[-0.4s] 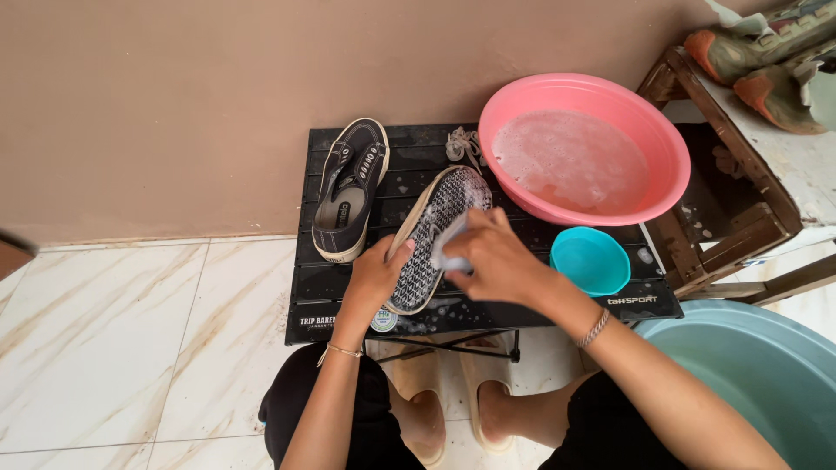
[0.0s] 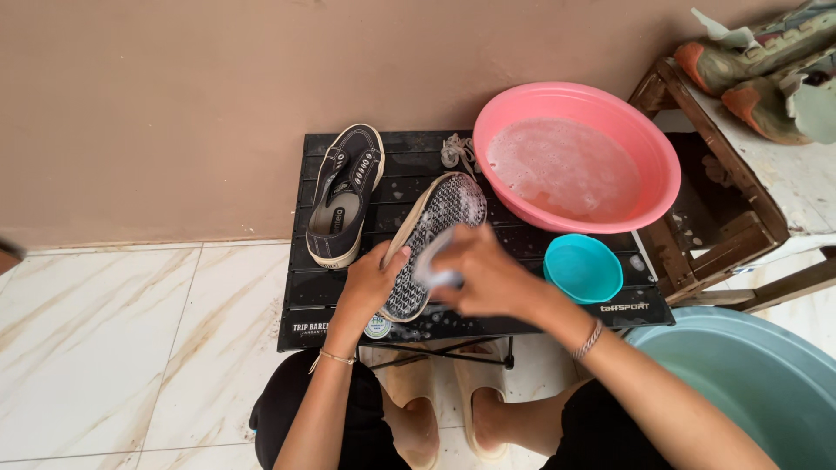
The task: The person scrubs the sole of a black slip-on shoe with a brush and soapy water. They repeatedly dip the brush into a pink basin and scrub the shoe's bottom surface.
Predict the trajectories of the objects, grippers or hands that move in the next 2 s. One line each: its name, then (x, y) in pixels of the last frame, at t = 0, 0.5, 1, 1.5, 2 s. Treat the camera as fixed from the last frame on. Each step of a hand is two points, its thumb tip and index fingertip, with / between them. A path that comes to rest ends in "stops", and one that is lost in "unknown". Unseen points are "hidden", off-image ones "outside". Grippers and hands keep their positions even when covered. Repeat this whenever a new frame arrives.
black slip-on shoe with patterned sole: (431, 244) (430, 244) (439, 228) stops
white scrub brush: (438, 264) (446, 249) (501, 243) (513, 257) (513, 257)
small turquoise bowl: (583, 269) (583, 269) (583, 269) (572, 268) (563, 257)
left hand: (408, 244)/(395, 240) (409, 245)/(398, 241) (441, 271)/(395, 237) (421, 291)/(391, 230) (421, 292)/(399, 230)
right hand: (431, 295)/(432, 287) (437, 262)/(442, 254) (488, 235)/(509, 220) (544, 277)/(561, 269) (556, 277)/(566, 270)

